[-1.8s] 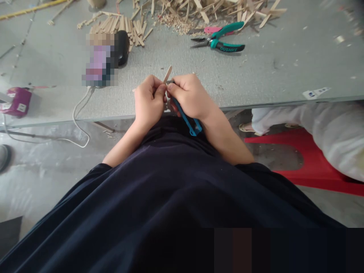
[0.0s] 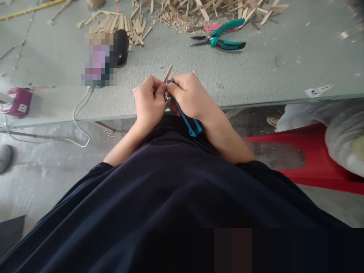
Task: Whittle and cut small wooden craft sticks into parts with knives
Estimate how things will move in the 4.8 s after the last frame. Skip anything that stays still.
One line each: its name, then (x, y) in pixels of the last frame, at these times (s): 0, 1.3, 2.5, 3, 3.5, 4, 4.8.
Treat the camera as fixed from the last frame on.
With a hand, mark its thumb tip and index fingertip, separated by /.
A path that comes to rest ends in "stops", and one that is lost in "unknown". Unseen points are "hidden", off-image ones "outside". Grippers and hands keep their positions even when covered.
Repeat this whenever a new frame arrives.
left hand: (166, 83)/(162, 93) (168, 80)/(164, 90) (173, 80)/(165, 92) (173, 77)/(166, 88) (170, 81)/(165, 91) (171, 81)/(166, 92) (169, 77)/(166, 87)
right hand: (164, 85)/(172, 97) (166, 84)/(172, 97) (167, 86)/(171, 99) (169, 84)/(171, 97) (167, 86)/(171, 98) (166, 84)/(171, 99) (167, 76)/(171, 94)

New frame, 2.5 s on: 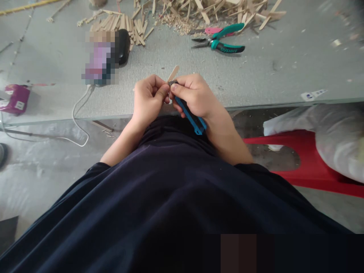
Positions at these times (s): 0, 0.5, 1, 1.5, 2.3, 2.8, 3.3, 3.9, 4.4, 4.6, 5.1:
blue utility knife: (188, 111) (186, 111) (186, 114) (188, 111) (187, 108) (185, 110) (186, 101) (195, 54) (201, 81) stops
wooden craft stick: (170, 78) (170, 76) (169, 79) (170, 78) (169, 75) (170, 76) (168, 73) (164, 84) (166, 91) stops
left hand: (175, 80)/(166, 92) (174, 77)/(167, 89) (171, 81)/(165, 91) (172, 82)/(166, 92) (170, 78)/(167, 87) (171, 79)/(166, 80) (166, 77)/(165, 80) (159, 89)/(158, 88) (166, 93)/(162, 98) stops
right hand: (168, 87)/(172, 99) (169, 84)/(172, 97) (168, 86)/(172, 98) (167, 85)/(172, 99) (168, 77)/(172, 94) (163, 82)/(171, 97) (177, 72)/(177, 85) (171, 61)/(168, 51) (172, 92)/(182, 87) (171, 94)/(184, 88) (172, 92)/(174, 84)

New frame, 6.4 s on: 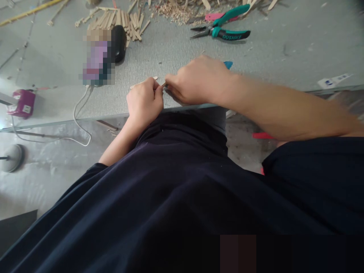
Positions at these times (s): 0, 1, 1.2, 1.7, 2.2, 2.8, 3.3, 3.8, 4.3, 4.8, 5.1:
blue utility knife: (199, 76) (198, 77) (197, 77) (198, 77) (197, 79) (198, 77) (192, 70) (202, 94) (209, 100) stops
wooden craft stick: (164, 86) (162, 85) (162, 85) (163, 85) (162, 86) (162, 81) (162, 86) (167, 102) stops
left hand: (161, 87)/(159, 94) (159, 84)/(158, 92) (159, 86)/(159, 93) (160, 85)/(158, 93) (162, 86)/(159, 93) (159, 83)/(156, 90) (157, 82)/(155, 90) (162, 111)/(160, 102) (165, 112)/(163, 107) stops
right hand: (168, 89)/(174, 86) (172, 87)/(173, 86) (170, 87)/(174, 86) (170, 88)/(173, 85) (167, 91)/(172, 85) (169, 87)/(171, 85) (172, 74)/(172, 65) (172, 91)/(188, 98) (175, 98)/(186, 106) (176, 102)/(183, 108) (177, 101)/(183, 108)

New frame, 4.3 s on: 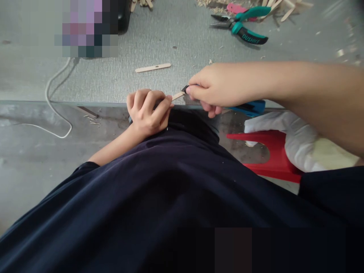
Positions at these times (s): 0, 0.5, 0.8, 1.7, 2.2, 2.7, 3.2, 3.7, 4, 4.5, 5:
blue utility knife: (226, 102) (225, 103) (226, 104) (235, 91) (221, 107) (221, 106) (227, 102) (219, 112) (223, 112) (292, 22) (229, 47)
wooden craft stick: (175, 97) (175, 98) (175, 98) (177, 96) (175, 97) (175, 97) (176, 97) (175, 97) (176, 94) (162, 45) (164, 49)
left hand: (170, 107)/(166, 100) (172, 107)/(168, 100) (170, 107)/(169, 101) (174, 103)/(172, 98) (171, 105)/(175, 97) (172, 107)/(178, 98) (171, 104)/(172, 99) (169, 104)/(170, 100) (171, 108)/(173, 99) (153, 60)/(152, 69) (155, 61)/(153, 67)
right hand: (187, 93)/(198, 104) (188, 98)/(196, 106) (189, 97)/(195, 105) (188, 98)/(190, 106) (184, 98)/(195, 109) (170, 101)/(190, 108) (174, 105)/(194, 108) (178, 91)/(187, 104) (182, 93)/(192, 106) outside/(224, 8) (195, 54)/(197, 42)

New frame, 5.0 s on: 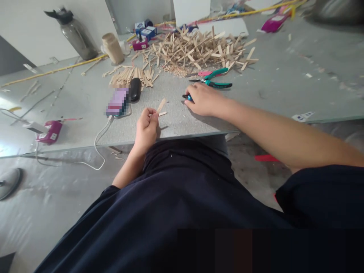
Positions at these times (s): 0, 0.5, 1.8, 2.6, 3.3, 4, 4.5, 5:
pink utility knife: (205, 74) (204, 68) (198, 57) (193, 120) (189, 129) stops
wooden craft stick: (160, 108) (163, 110) (160, 155) (170, 108) (173, 107) stops
left hand: (157, 114)/(156, 117) (158, 115)/(158, 120) (156, 153)/(154, 157) (176, 110)/(177, 122) (175, 112)/(177, 122) (173, 113)/(177, 119) (173, 112)/(177, 120) (173, 112)/(175, 122)
right hand: (185, 103)/(185, 95) (201, 71)/(204, 72) (194, 57)/(197, 52) (182, 104)/(190, 112) (177, 113)/(184, 117) (174, 113)/(182, 118) (173, 113)/(181, 118) (176, 114)/(182, 117)

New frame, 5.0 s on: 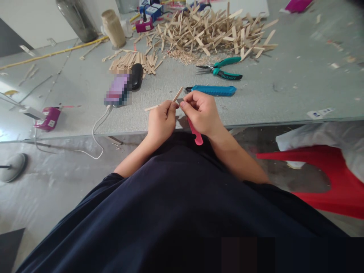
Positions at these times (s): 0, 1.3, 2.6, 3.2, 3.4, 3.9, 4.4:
pink utility knife: (192, 124) (194, 125) (196, 126) (193, 131) (193, 132) (192, 130) (196, 121)
wooden craft stick: (176, 96) (177, 97) (178, 97) (179, 110) (181, 111) (185, 106) (183, 103)
left hand: (176, 102)/(177, 114) (172, 101)/(175, 111) (173, 101)/(176, 111) (172, 105)/(165, 122) (174, 107)/(165, 122) (179, 104)/(173, 122) (175, 99)/(176, 107)
right hand: (179, 105)/(185, 108) (179, 104)/(183, 106) (177, 105)/(184, 107) (176, 112)/(184, 113) (176, 115)/(184, 114) (177, 108)/(183, 110) (191, 92)/(195, 98)

